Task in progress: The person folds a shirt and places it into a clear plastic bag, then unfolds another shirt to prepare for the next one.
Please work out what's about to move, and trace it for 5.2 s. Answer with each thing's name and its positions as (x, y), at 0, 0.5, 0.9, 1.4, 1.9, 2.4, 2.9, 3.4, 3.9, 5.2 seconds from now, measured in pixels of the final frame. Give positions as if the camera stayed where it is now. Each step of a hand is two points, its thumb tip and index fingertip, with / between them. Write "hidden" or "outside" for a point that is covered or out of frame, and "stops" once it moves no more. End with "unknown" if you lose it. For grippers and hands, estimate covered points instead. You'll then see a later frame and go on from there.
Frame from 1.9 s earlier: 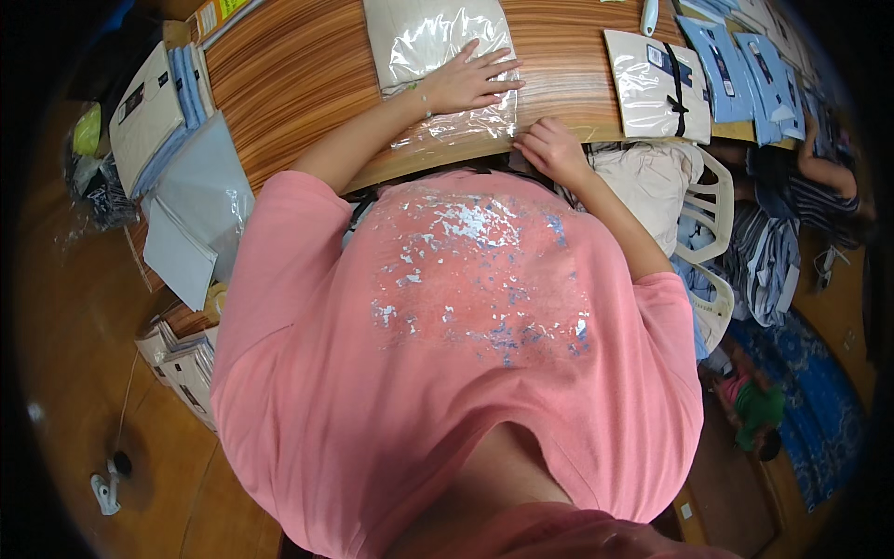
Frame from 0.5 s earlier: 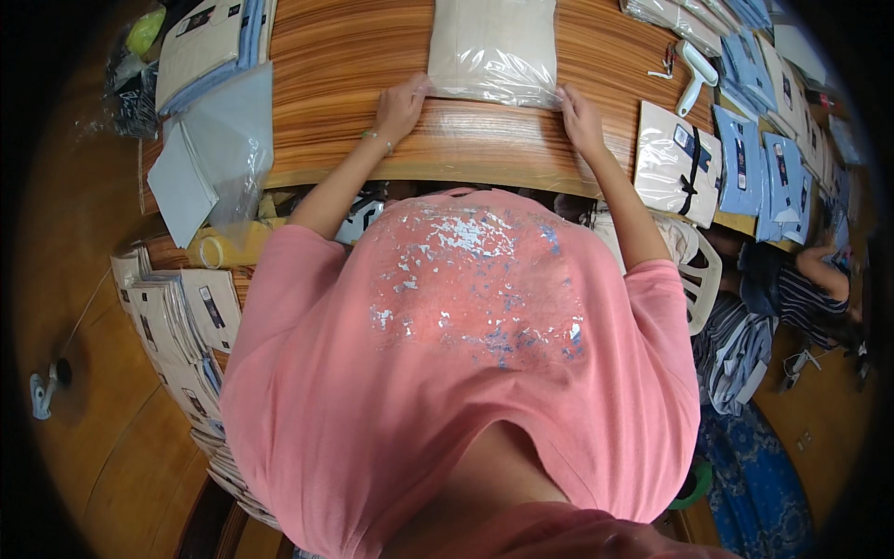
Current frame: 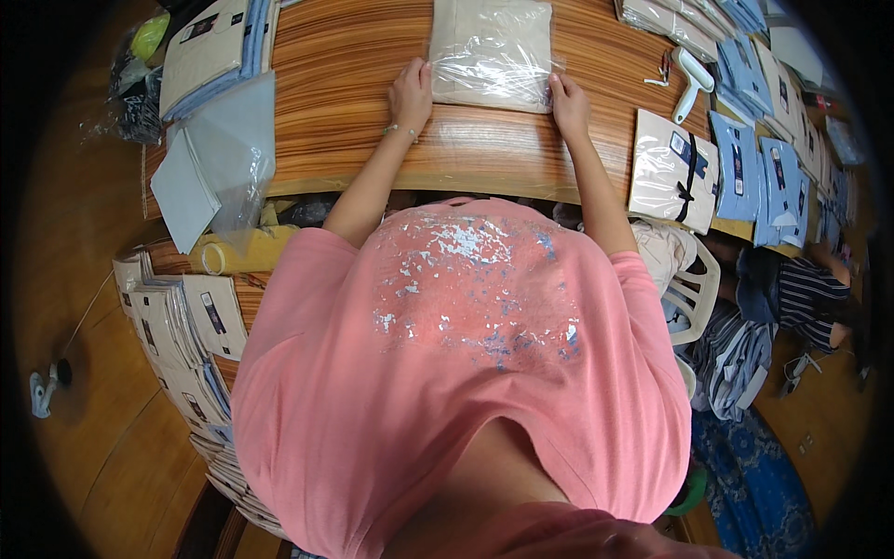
folded beige shirt in clear plastic bag: (490, 53) (490, 52) (492, 48) (491, 51) (495, 45) (512, 43) (497, 87) (490, 81) (497, 90) (190, 49)
left hand: (429, 64)/(425, 71) (432, 66)/(426, 62) (434, 72)/(439, 52) (433, 74)/(429, 47) (445, 98)/(434, 57) outside (496, 80)/(493, 52) (502, 82)/(496, 53) (498, 76)/(495, 51) (236, 184)/(182, 198)
right hand: (551, 76)/(549, 81) (548, 77)/(553, 75) (542, 81)/(545, 66) (543, 85)/(550, 64) (535, 109)/(536, 86) (574, 11)/outside (496, 78)/(501, 53) (497, 77)/(503, 52) (496, 74)/(502, 50) (238, 19)/(244, 17)

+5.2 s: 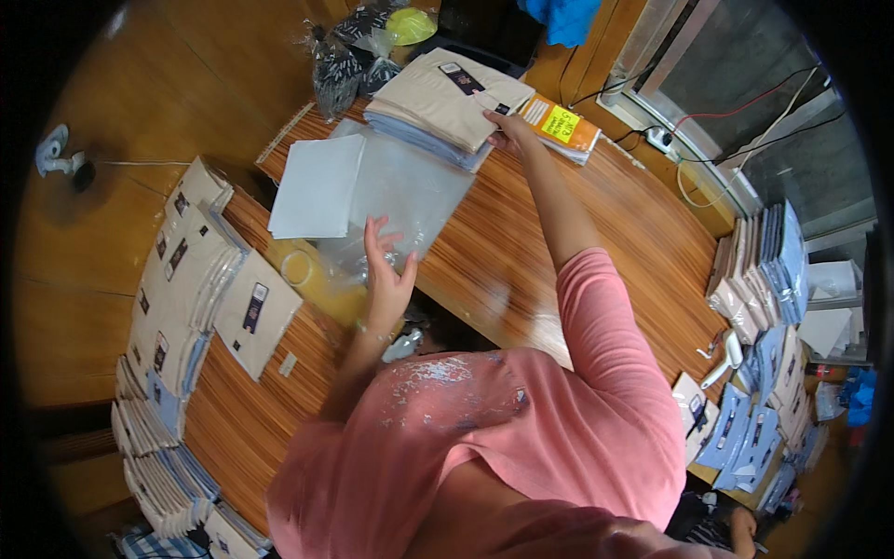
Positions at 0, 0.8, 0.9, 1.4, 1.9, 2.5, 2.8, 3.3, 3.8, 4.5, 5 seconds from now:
folded beige shirt in clear plastic bag: (447, 95) (463, 106) (463, 106) (463, 106) (463, 106) (463, 106) (463, 106) hidden hidden hidden hidden
beige button-up shirt: (658, 467) (658, 467) (658, 467) (588, 474) (585, 471) (590, 475) (587, 468) (591, 480) (584, 476) (599, 496) outside
left hand: (409, 253)/(361, 218) (533, 241)/(524, 201) (578, 258)/(579, 219) (640, 484)/(652, 487) (636, 487)/(647, 487) (634, 491)/(639, 495) (616, 496)/(619, 499) (601, 507)/(603, 508) (591, 504)/(593, 504) (617, 525)/(615, 527) outside
right hand: (483, 107)/(484, 109) (658, 360)/(659, 343) (692, 437)/(696, 426) (589, 512)/(595, 510) (595, 497)/(594, 498) (586, 506)/(586, 510) (575, 501)/(572, 505) (574, 494)/(566, 496) (574, 491)/(568, 493) (593, 518)/(590, 520) outside

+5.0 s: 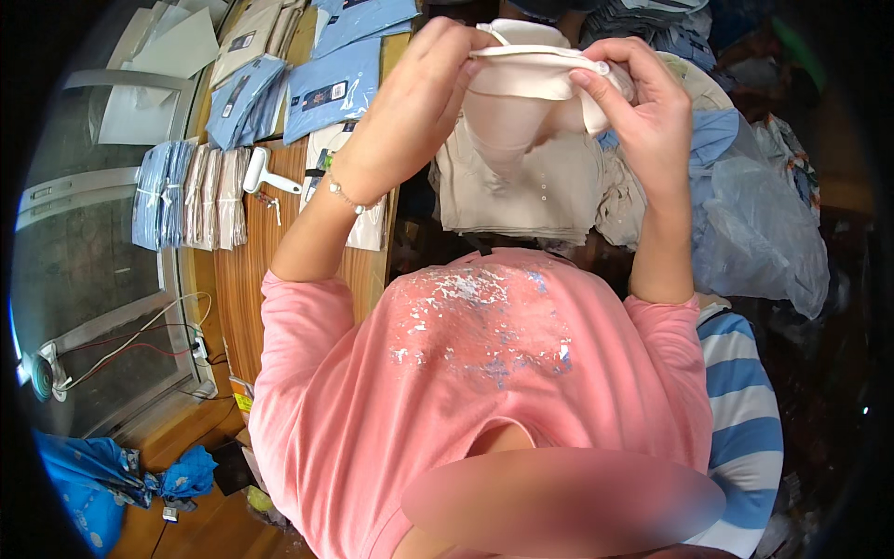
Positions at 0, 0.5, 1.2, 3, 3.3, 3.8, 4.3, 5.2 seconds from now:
beige button-up shirt: (520, 98) (511, 166) (509, 172) (510, 173) (509, 174) (509, 169) (488, 165) (500, 165)
left hand: (484, 67)/(490, 50) (484, 156)/(486, 149) (484, 168)/(486, 161) (486, 193)/(487, 185) (485, 194)/(487, 188) (483, 204)/(486, 200) (419, 144)/(408, 132) (436, 225)/(445, 232)
right hand: (572, 78)/(584, 66) (530, 164)/(534, 157) (532, 165)/(536, 154) (534, 195)/(538, 188) (534, 200)/(538, 194) (529, 218)/(528, 213) (531, 109)/(523, 109) (566, 135)/(557, 139)

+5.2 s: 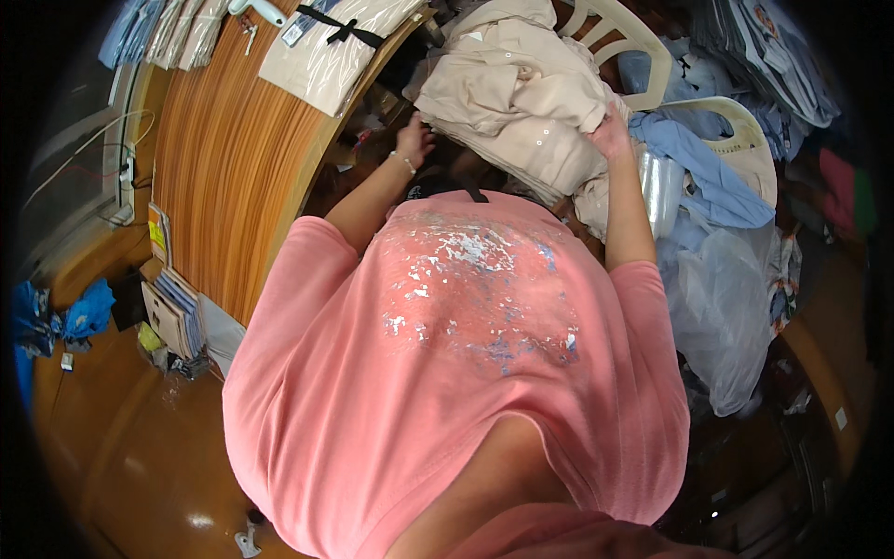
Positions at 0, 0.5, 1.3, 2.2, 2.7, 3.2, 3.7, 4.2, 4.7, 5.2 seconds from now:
beige button-up shirt: (517, 87) (528, 86) (193, 245) (246, 224) (260, 217) (264, 213) (264, 208) (228, 206) (95, 172) (192, 202)
left hand: (416, 110)/(422, 121) (384, 106)/(394, 99) (102, 319)/(97, 306) (231, 255)/(234, 251) (235, 217)/(234, 219) (237, 211)/(235, 213) (230, 257)/(218, 256) (181, 265)/(181, 263) (85, 226)/(82, 220) (204, 246)/(190, 253)
right hand: (603, 102)/(591, 98) (685, 91)/(688, 80) unknown

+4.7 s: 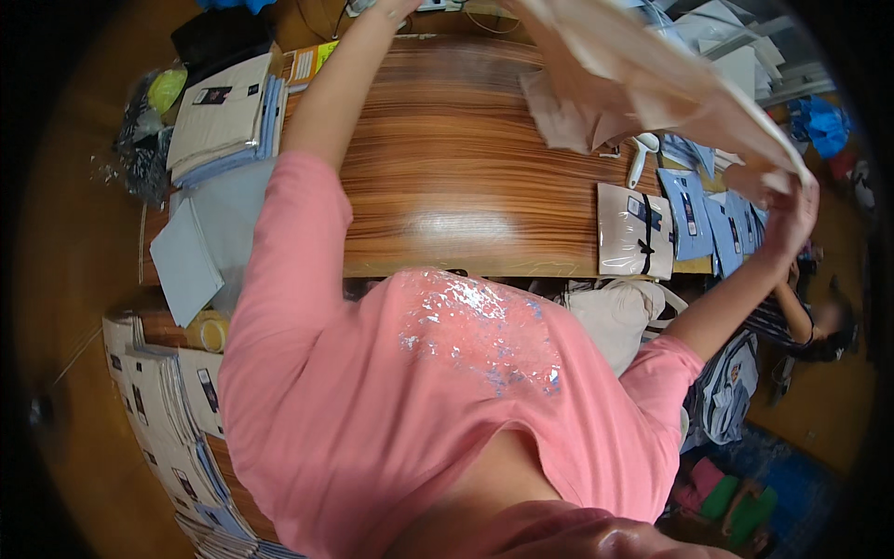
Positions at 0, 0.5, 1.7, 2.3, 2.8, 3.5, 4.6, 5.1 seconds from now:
beige button-up shirt: (643, 84) (447, 121) (436, 178) (440, 168) (444, 174) (455, 189) (424, 181) (424, 181)
tan rectangular folding board: hidden hidden hidden hidden hidden hidden (386, 199) (412, 169)
left hand: outside (360, 137)/(342, 118) (308, 96)/(305, 98) (343, 161)/(336, 144) (344, 159)/(336, 140) (319, 225)/(302, 201) (277, 201)/(276, 197) (297, 175)/(273, 161)
right hand: (791, 176)/(788, 166) (504, 165)/(507, 145) (543, 89)/(541, 80) (560, 149)/(578, 138) (572, 159)/(593, 150) (587, 265)/(603, 231) (414, 183)/(414, 155) (446, 175)/(453, 152)

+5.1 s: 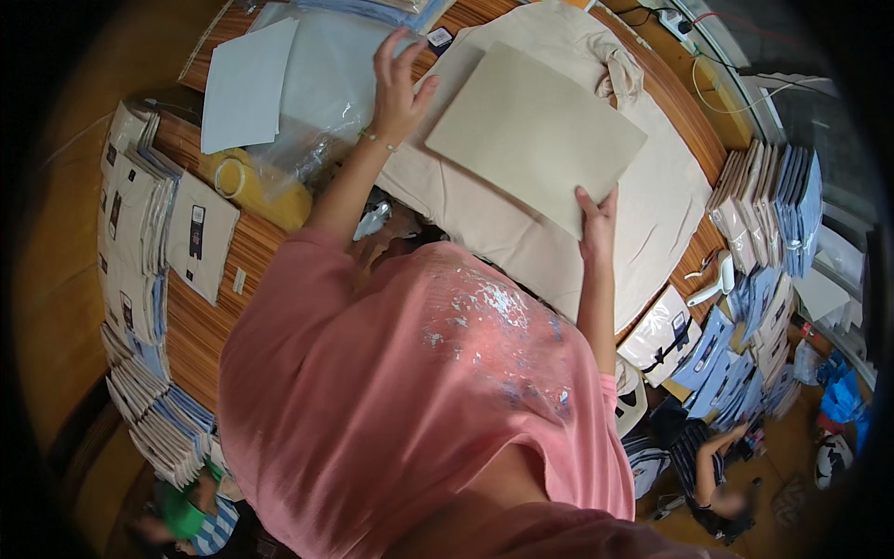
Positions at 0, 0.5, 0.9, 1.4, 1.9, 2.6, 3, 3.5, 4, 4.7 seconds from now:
beige button-up shirt: (566, 210) (566, 210) (566, 210) (566, 210) (550, 196) (600, 183) (611, 184) (613, 178) (604, 196) (567, 150)
tan rectangular folding board: (535, 137) (494, 113) (493, 114) (609, 141) (609, 141) (609, 141) (609, 141) (609, 141) (609, 141) hidden
left hand: (442, 77)/(427, 45) (461, 153)/(469, 124) (463, 152)/(470, 122) (459, 188)/(465, 167) (421, 195)/(438, 198) (525, 121)/(529, 100) (558, 127)/(556, 119) (558, 119)/(562, 112) (543, 138)/(551, 128) (459, 112)/(451, 90)
right hand: (577, 187)/(596, 168) (535, 160)/(555, 144) (534, 158)/(555, 132) (547, 193)/(561, 172) (594, 340)/(588, 338) (671, 285)/(667, 277) (688, 270)/(682, 256) (677, 259)/(675, 251) (622, 268)/(646, 261) (442, 38)/(451, 35)

